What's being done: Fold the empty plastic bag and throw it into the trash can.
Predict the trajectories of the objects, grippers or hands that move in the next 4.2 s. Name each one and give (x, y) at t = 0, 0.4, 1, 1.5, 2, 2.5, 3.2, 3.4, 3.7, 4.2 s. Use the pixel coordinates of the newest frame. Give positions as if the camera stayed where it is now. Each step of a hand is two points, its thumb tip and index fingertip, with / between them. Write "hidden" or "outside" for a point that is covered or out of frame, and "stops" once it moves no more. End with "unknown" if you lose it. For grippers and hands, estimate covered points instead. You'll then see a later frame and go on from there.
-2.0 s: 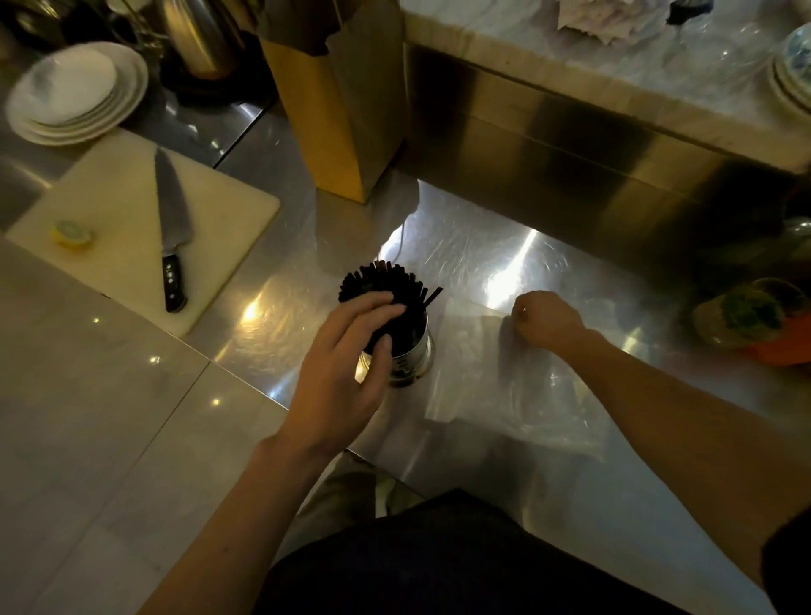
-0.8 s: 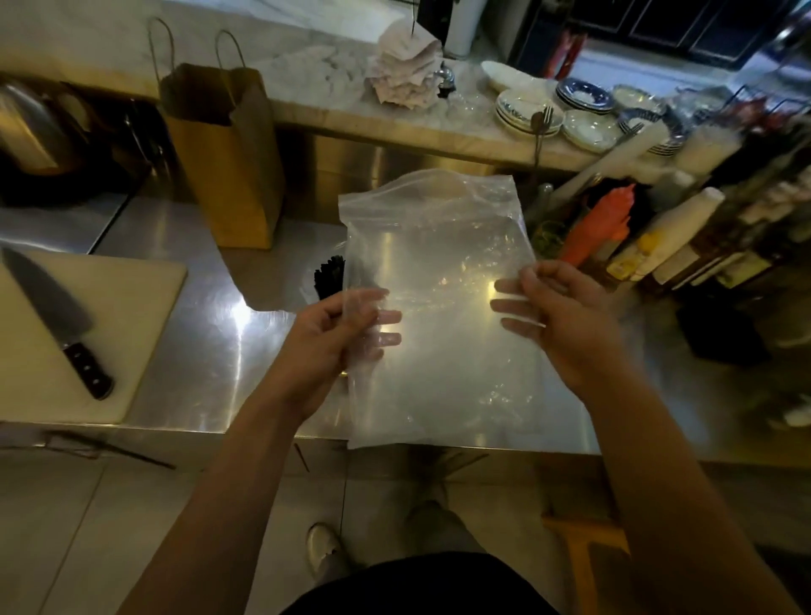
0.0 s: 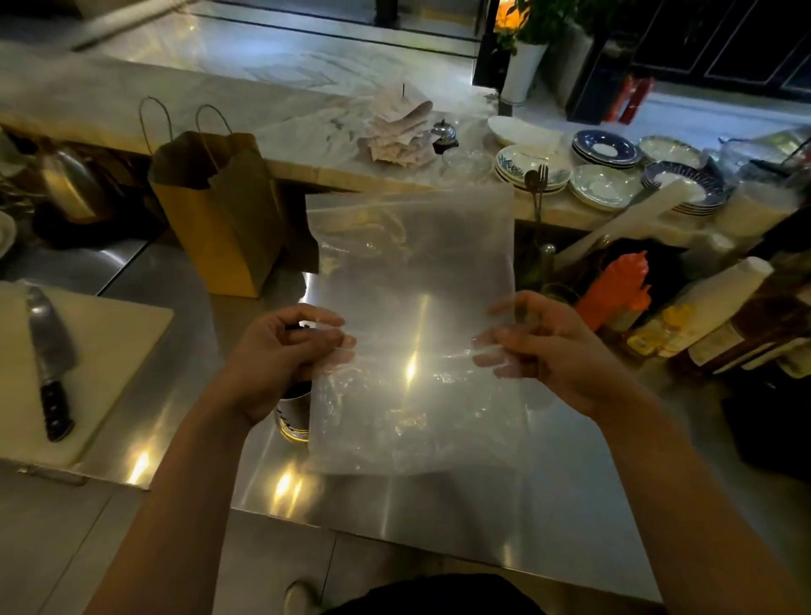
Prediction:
clear plastic bag: (414, 336) (427, 353) (361, 305) (350, 309) (342, 369) (331, 365) (344, 352) (340, 355) (347, 392) (334, 366)
left hand: (337, 340)/(345, 327) (321, 317)/(336, 321) (318, 326)/(316, 299) (283, 313)/(301, 310) (346, 375)/(349, 314) (315, 346)/(320, 346) (290, 349)/(316, 330) (280, 348)/(311, 324) (274, 347)/(293, 354) (310, 359)/(312, 320)
right hand: (503, 331)/(487, 311) (504, 304)/(495, 307) (445, 246)/(418, 249) (397, 318)/(391, 293) (369, 351)/(360, 336) (382, 312)/(396, 282) (387, 343)/(378, 311) (389, 339)/(376, 305) (415, 350)/(400, 355) (402, 318)/(377, 315)

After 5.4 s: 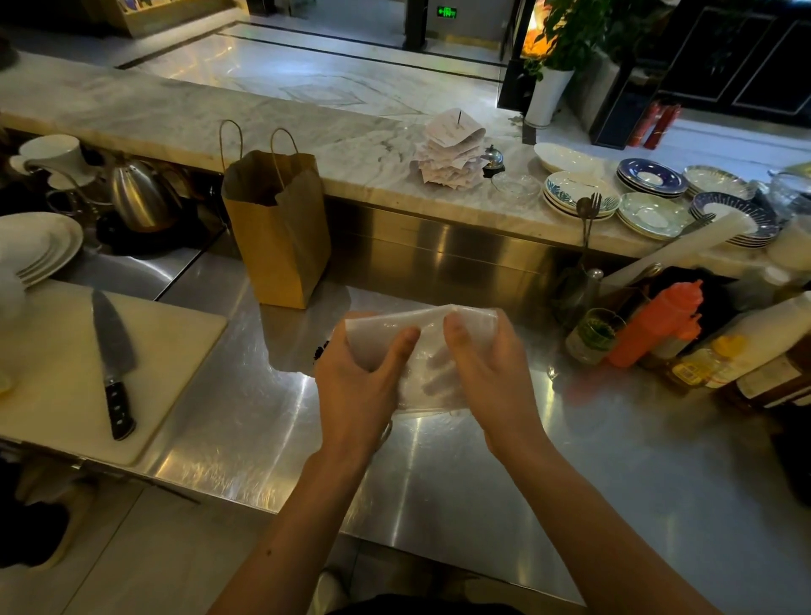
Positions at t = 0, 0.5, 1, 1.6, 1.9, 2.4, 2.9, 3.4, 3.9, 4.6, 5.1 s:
clear plastic bag: (423, 358) (417, 345) (393, 325) (193, 313) outside outside hidden hidden hidden outside outside
left hand: (407, 326)/(378, 312) (384, 308)/(385, 305) (359, 289)/(366, 286) (111, 291)/(140, 292) outside outside unknown
right hand: (453, 315)/(456, 313) (451, 307)/(456, 303) (418, 287)/(424, 282) (224, 251)/(212, 258) outside outside unknown

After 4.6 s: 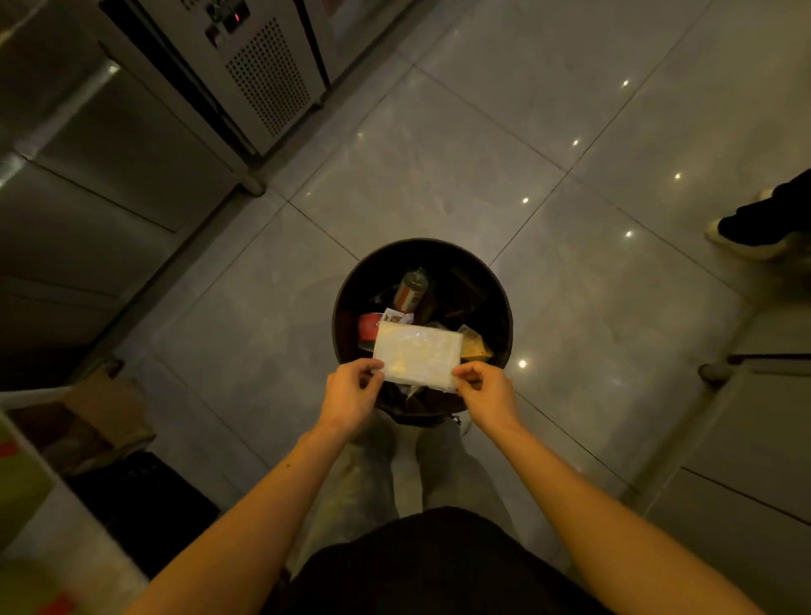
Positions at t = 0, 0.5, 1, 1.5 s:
clear plastic bag: (417, 355) (395, 337) (397, 333) (390, 335)
left hand: (379, 368)/(380, 359) (368, 360)/(366, 357) (379, 347)/(369, 335) (385, 343)/(375, 326)
right hand: (455, 381)/(451, 372) (414, 369)/(416, 361) (404, 368)/(408, 360) (409, 353)/(414, 345)

